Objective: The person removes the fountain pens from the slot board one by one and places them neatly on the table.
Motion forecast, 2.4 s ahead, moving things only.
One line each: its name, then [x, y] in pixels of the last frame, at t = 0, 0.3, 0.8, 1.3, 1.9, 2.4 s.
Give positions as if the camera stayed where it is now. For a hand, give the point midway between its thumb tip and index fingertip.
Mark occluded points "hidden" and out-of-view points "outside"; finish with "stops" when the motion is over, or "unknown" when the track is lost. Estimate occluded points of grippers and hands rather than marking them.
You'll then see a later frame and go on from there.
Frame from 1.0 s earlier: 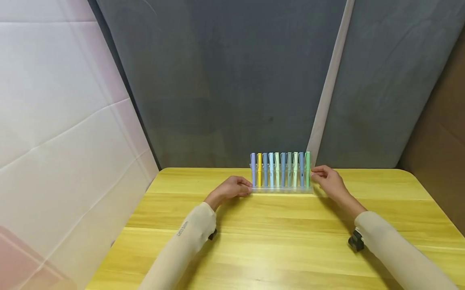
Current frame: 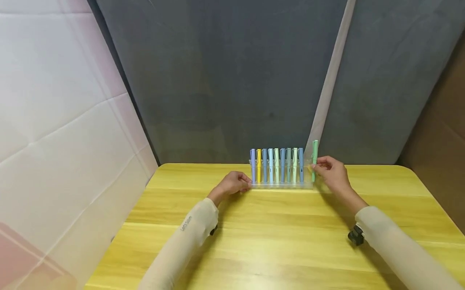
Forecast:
green fountain pen: [315, 161] [322, 167] [326, 180] [325, 182] [326, 185] hidden
right hand: [302, 164] [310, 167] [315, 181] [314, 184] [308, 168] [292, 168]

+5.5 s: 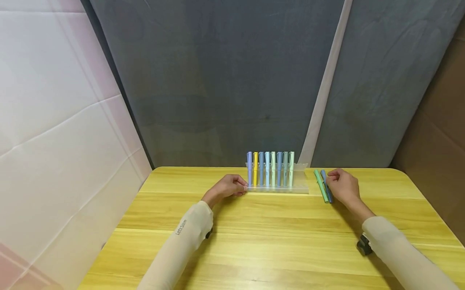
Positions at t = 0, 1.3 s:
right hand: [317, 176] [283, 169]

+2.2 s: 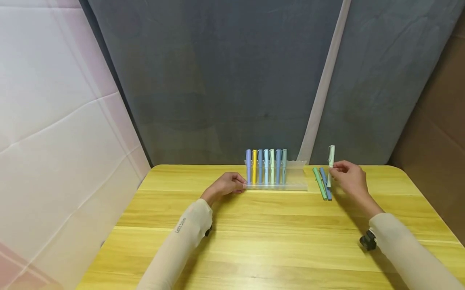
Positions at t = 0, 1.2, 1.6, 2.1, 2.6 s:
pale green fountain pen: [331, 166] [333, 183] stops
right hand: [320, 168] [322, 184] [320, 183] [305, 171] [280, 170]

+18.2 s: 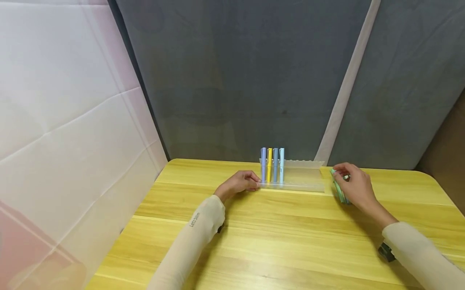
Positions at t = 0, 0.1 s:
right hand: [323, 170] [313, 170]

